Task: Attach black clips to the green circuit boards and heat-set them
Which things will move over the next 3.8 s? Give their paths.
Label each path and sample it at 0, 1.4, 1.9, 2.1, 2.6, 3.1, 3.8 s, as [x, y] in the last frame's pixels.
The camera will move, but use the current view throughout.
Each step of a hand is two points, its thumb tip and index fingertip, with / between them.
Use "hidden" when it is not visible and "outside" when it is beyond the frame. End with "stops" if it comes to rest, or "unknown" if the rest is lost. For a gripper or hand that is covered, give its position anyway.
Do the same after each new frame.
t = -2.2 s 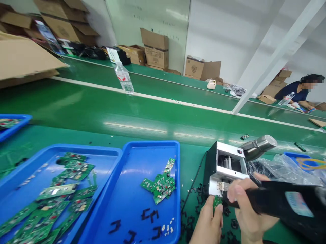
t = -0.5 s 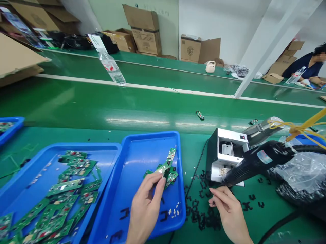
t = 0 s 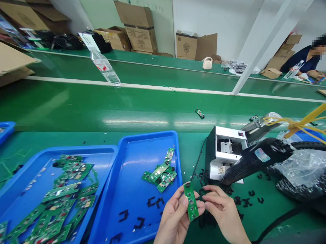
black electric screwdriver: [255, 160] [255, 160] [255, 160] [255, 160] [255, 160] [257, 170] [279, 166]
green circuit board: [192, 203] [196, 203] [199, 206] [206, 212] [213, 227] [210, 210] [217, 187]
black plastic clip: [202, 197] [206, 194] [207, 197] [210, 197] [213, 212] [212, 197] [218, 178]
left hand: [190, 195]/[190, 187] [199, 203]/[192, 206] unknown
right hand: [203, 201]/[200, 201] [208, 194]/[205, 195] [208, 195]/[205, 196] [211, 198]/[207, 198] [217, 212]/[215, 219] [234, 176]/[239, 161] [236, 161]/[244, 156]

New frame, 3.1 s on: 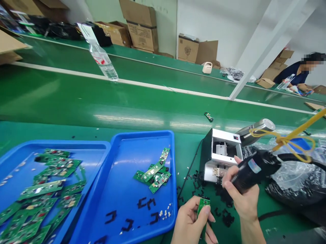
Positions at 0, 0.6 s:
black electric screwdriver: [251, 172] [271, 169]
green circuit board: [203, 211] [211, 189]
black plastic clip: [206, 199] [212, 181]
left hand: [210, 202]/[209, 215] [217, 182]/[217, 192]
right hand: [228, 178]/[233, 163] [231, 163]/[239, 158]

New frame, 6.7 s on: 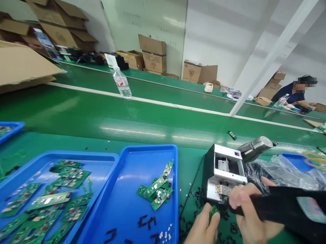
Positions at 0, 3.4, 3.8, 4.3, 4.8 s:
black electric screwdriver: [285, 207] [254, 178] stops
green circuit board: [213, 212] [188, 221] outside [102, 242] outside
black plastic clip: hidden hidden hidden [154, 225] [156, 219]
left hand: [218, 213]/[215, 210] [193, 206]/[202, 222] [188, 223]/outside [101, 230]/[114, 214] [133, 231]/[148, 236]

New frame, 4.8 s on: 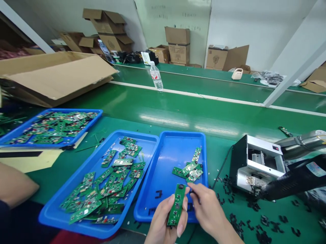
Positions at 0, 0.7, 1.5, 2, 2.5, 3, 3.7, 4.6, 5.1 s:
black electric screwdriver: [301, 177] [301, 177] [301, 177] [301, 177] [301, 178] outside outside outside outside
green circuit board: [176, 205] [212, 203] [214, 202] [229, 219] [237, 203] [242, 192] stops
black plastic clip: [189, 189] [219, 190] [217, 194] [234, 204] [239, 193] [244, 183] stops
left hand: [177, 192]/[187, 199] [215, 203]/[216, 188] [215, 206]/[219, 193] unknown
right hand: [194, 194]/[186, 190] [222, 196]/[222, 201] [219, 194]/[219, 195] [234, 208]/[230, 203] [271, 192]/[280, 182] [283, 177]/[306, 169] [284, 180]/[305, 175] [276, 176]/[291, 173] [276, 180]/[290, 182]

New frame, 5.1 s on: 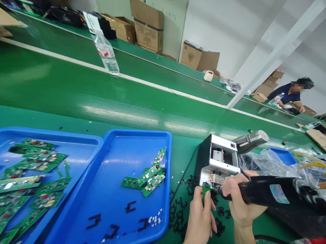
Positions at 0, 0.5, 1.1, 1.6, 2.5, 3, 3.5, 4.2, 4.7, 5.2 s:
black electric screwdriver: [270, 192] [276, 193] [282, 203] [281, 207] [280, 212] hidden hidden [243, 169] stops
green circuit board: [206, 192] [206, 192] [206, 193] [206, 191] [207, 192] [206, 192] [206, 193] [185, 120] [191, 120] [191, 120]
green circuit board: hidden hidden hidden hidden hidden hidden hidden hidden [146, 178] [171, 220]
black plastic clip: hidden hidden hidden hidden hidden hidden hidden hidden [187, 184] [190, 206]
left hand: [210, 189]/[210, 201] [211, 189]/[210, 201] [211, 188]/[210, 201] [210, 190]/[210, 197] [209, 190]/[210, 199] [209, 190]/[211, 196] [209, 195]/[208, 198] [185, 134]/[182, 123] [150, 178]/[153, 170] [172, 213]/[175, 207]
right hand: [231, 179]/[241, 180] [233, 176]/[246, 172] [237, 182]/[250, 180] unknown

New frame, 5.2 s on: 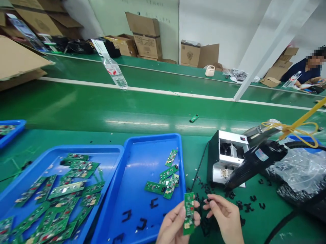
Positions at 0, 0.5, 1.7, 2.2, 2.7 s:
green circuit board: [189, 213] [205, 210] [195, 205] [201, 222] [214, 225]
black plastic clip: [207, 200] [217, 203] [207, 207] [212, 215] [215, 212]
left hand: [189, 206]/[191, 201] [207, 208]/[210, 201] [195, 208]/[192, 195] unknown
right hand: [211, 200]/[205, 198] [219, 204]/[216, 205] [209, 204]/[207, 211] [211, 214]/[207, 215] [225, 215]/[217, 213]

